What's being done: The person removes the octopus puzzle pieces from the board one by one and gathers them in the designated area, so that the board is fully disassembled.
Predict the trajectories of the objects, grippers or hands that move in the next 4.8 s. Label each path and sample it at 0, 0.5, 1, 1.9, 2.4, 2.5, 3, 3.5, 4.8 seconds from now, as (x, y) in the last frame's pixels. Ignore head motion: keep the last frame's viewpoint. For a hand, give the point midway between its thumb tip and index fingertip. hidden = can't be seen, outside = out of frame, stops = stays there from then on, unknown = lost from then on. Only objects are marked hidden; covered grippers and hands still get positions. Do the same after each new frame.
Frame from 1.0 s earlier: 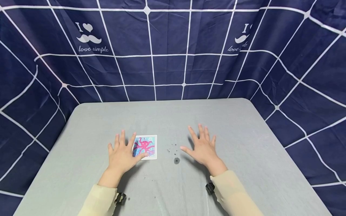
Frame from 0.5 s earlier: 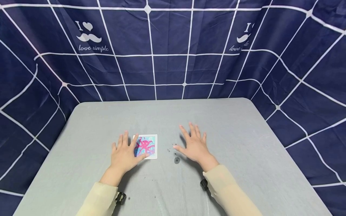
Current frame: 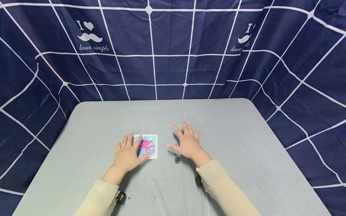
left hand: (150, 146) (154, 150) (157, 154) stops
right hand: (175, 134) (169, 133) (164, 134) (159, 136) (158, 138) stops

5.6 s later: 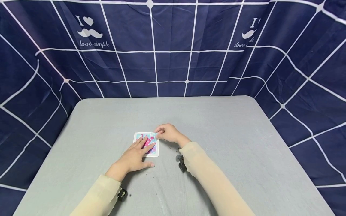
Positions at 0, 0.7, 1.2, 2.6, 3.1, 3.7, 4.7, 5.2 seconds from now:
light blue and pink corner puzzle piece: (154, 136) (162, 134) (171, 134) (184, 137) stops
right hand: (160, 136) (168, 133) (177, 133) (190, 136) (191, 137) (192, 137) (187, 131) (176, 132)

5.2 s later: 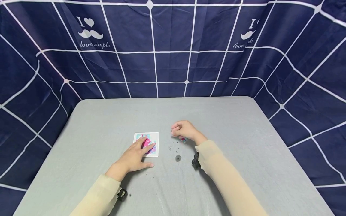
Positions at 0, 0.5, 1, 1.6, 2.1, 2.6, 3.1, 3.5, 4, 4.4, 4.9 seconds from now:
right hand: (176, 132) (166, 134) (159, 137) (156, 137) (156, 138) stops

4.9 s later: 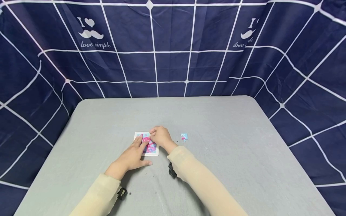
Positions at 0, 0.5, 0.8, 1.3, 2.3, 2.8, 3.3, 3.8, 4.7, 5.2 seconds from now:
blue and pink octopus head puzzle piece: (146, 136) (147, 136) (148, 136) (153, 135) (169, 133) (173, 135) stops
right hand: (154, 136) (155, 137) (155, 136) (160, 134) (177, 132) (181, 135) (183, 136) (184, 137) (181, 131) (172, 132)

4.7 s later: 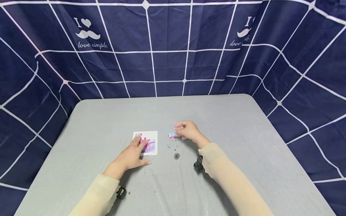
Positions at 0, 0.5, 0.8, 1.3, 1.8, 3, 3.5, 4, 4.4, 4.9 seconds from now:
right hand: (179, 130) (170, 131) (163, 133) (154, 134) (149, 133) (145, 134) stops

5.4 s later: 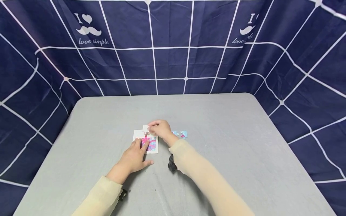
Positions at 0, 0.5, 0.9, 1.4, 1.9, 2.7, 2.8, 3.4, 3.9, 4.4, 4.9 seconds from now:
pale turquoise corner puzzle piece with tentacle tip: (146, 129) (155, 128) (161, 131) (162, 135) (164, 135) (164, 135) (164, 135) hidden hidden hidden hidden
right hand: (153, 127) (162, 125) (168, 129) (170, 133) (172, 133) (171, 131) (171, 131) (166, 133) (161, 136) (160, 137) (159, 139)

